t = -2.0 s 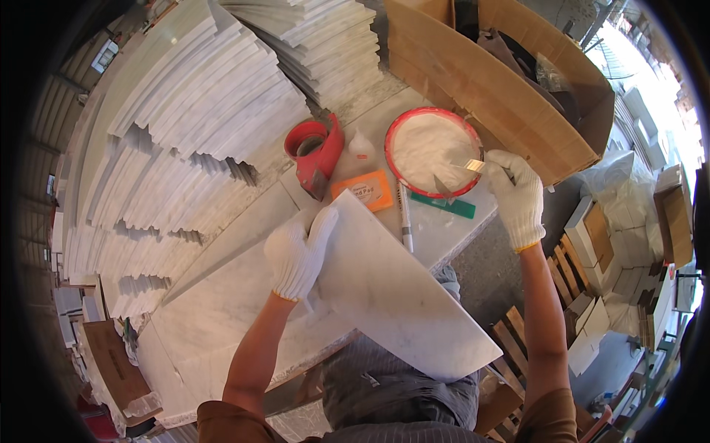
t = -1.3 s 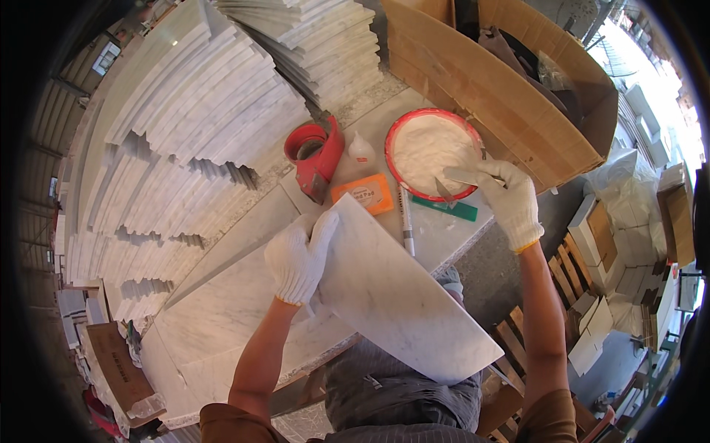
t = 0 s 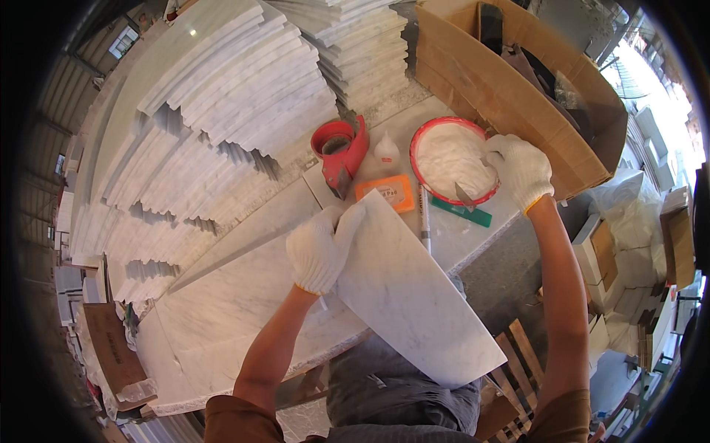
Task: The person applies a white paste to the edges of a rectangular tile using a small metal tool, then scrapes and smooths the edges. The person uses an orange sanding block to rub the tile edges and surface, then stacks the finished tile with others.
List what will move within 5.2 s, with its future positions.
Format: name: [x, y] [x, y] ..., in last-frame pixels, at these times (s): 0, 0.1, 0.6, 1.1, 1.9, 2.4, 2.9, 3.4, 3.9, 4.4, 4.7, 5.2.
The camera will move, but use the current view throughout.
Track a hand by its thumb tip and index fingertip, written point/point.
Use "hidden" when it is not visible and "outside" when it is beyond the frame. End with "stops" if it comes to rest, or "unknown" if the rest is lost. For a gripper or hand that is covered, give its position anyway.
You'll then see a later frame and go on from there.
thin metal blade: [488, 161] [492, 139] [490, 157] stops
thin metal blade: [464, 196] [464, 196] [471, 181] [462, 186] [451, 191] [398, 200] [392, 200] [393, 200] [421, 183] [483, 183] [461, 183] [454, 185]
left hand: [360, 211]/[348, 223] [356, 213]/[345, 222] [354, 215]/[346, 222] [343, 221]/[333, 235] [341, 223]/[334, 233] [344, 219]/[341, 229] [343, 221]/[337, 229] [345, 220]/[338, 229] [343, 219]/[336, 233] [343, 218]/[334, 233] [343, 219]/[337, 228] [342, 218]/[337, 226]
right hand: [493, 156]/[494, 148] [494, 148]/[497, 138] [491, 191]/[481, 175] [485, 196]/[482, 189] [477, 198]/[469, 190] [431, 209]/[422, 200] [427, 212]/[421, 198] [427, 211]/[423, 196] [456, 200]/[452, 184] [502, 192]/[499, 182] [483, 196]/[481, 189] [476, 193]/[473, 185]

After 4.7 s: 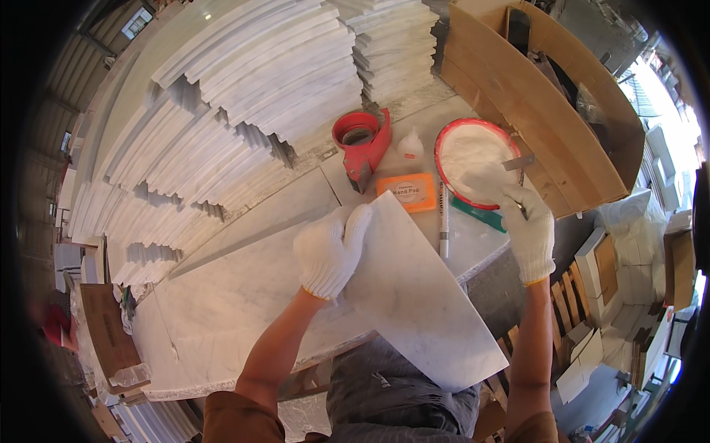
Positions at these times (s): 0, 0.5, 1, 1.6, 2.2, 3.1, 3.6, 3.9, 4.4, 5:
thin metal blade: [484, 186] [477, 188] [445, 190] [422, 192] [422, 192] [510, 177] [513, 195] stops
small white glue bottle: [410, 147] [410, 147] [410, 147] [410, 147] [410, 147] [410, 147] [417, 145] [443, 154] [442, 198] [423, 197]
right hand: [506, 201]/[504, 194] [499, 198]/[496, 189] [477, 199]/[469, 188] [457, 199]/[449, 187] [459, 202]/[452, 188] [499, 183]/[506, 154] [421, 155]/[425, 141] [441, 170]/[441, 152] [465, 215]/[459, 184] [447, 205]/[446, 181]

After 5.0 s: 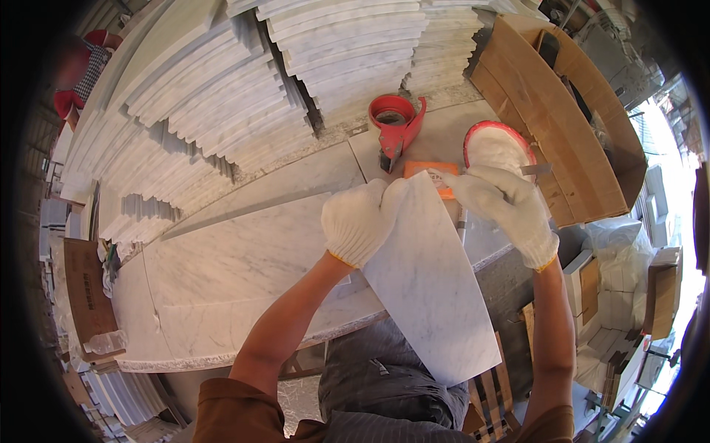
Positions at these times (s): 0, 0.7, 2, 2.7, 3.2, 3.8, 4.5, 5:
thin metal blade: [527, 197] [527, 197] [527, 197] [527, 197] [524, 194] [520, 190] [497, 191] [475, 192]
small white glue bottle: [455, 183] [455, 183] [490, 171] [442, 126] stops
right hand: [477, 193]/[473, 173] [473, 189]/[470, 171] [496, 180]/[477, 166] [440, 136]/[447, 132] [472, 147]/[483, 122] [525, 203]/[527, 186] [513, 201]/[511, 194] [497, 202]/[491, 194]

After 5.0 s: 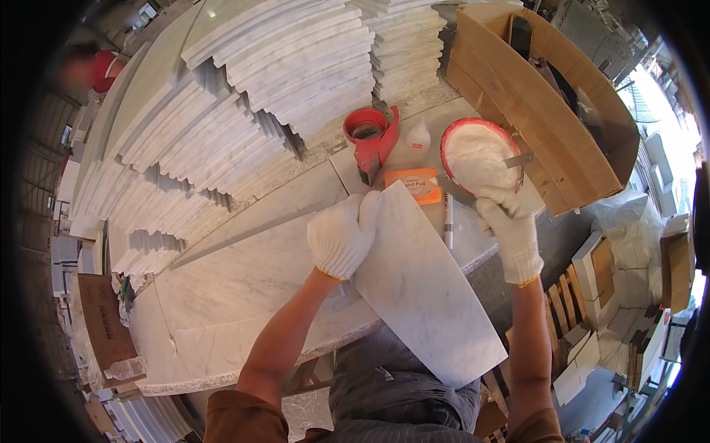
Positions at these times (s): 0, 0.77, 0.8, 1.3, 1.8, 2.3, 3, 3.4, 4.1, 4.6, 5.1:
white marble tile: [423, 285] [422, 284] [422, 284] [422, 285] [420, 286] [416, 288] [422, 283] [463, 273] [312, 299] [283, 290] [288, 283]
thin metal blade: [458, 193] [427, 193] [426, 193] [430, 183] [474, 264] [445, 303] [448, 291] [491, 258] [297, 352] [254, 352] [245, 352]
left hand: [374, 197]/[367, 210] [374, 199]/[368, 206] [374, 198]/[368, 206] [373, 198]/[367, 207] [376, 198]/[368, 208] [369, 202]/[360, 200] [418, 325]/[404, 318] [449, 288]/[429, 288] [267, 274]/[265, 287] [244, 268]/[242, 278] [245, 269]/[230, 278]
right hand: [481, 200]/[476, 193] [456, 201]/[450, 191] [456, 202]/[450, 192] [460, 196]/[460, 181] [490, 263]/[484, 252] [465, 311]/[461, 304] [468, 304]/[464, 301] [492, 283]/[485, 290] [316, 360]/[317, 353] [275, 357]/[277, 353] [264, 355]/[267, 353]

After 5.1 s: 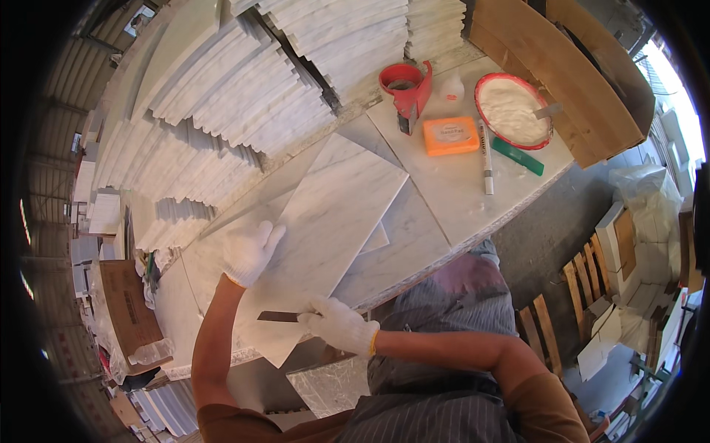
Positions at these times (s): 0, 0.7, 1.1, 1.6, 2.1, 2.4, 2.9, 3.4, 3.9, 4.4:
thin metal blade: [280, 317] [444, 262] [447, 184] [387, 170] [383, 181] [382, 181] [384, 176] [387, 171] stops
left hand: [278, 231]/[262, 241] [409, 260]/[422, 229] [353, 170]/[348, 148] [349, 165]/[349, 145] [350, 165]/[350, 145] [351, 165]/[352, 145] stops
right hand: [301, 318]/[303, 317] [462, 279]/[462, 266] [473, 198]/[464, 189] [416, 168]/[408, 160] [407, 170]/[395, 166] [407, 171]/[394, 166] [415, 174]/[401, 164] [416, 179]/[408, 166] [419, 182]/[411, 169] [418, 174]/[408, 165]

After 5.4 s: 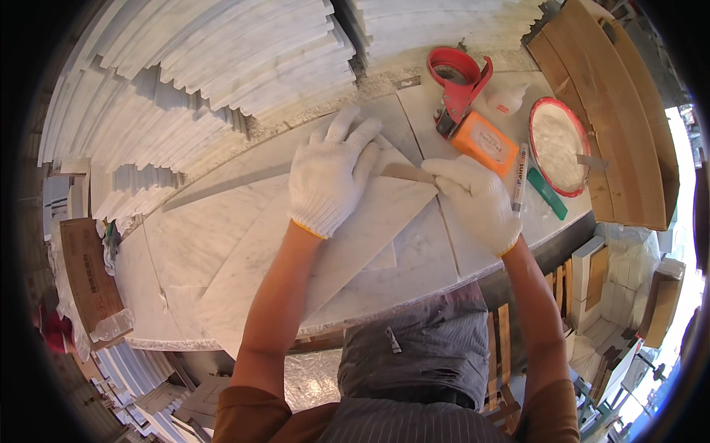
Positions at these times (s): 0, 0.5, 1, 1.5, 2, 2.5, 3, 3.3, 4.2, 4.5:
thin metal blade: [408, 173] [426, 279] [461, 285] [565, 187] [548, 171] [550, 178] [459, 209] [457, 207] [462, 205] [442, 188]
right hand: [442, 187]/[431, 172] [438, 304]/[428, 290] [454, 305]/[447, 301] [576, 212]/[577, 198] [562, 188]/[559, 178] [564, 202]/[559, 189] [479, 233]/[477, 219] [475, 234]/[475, 218] [483, 233]/[483, 218] [470, 210]/[465, 200]

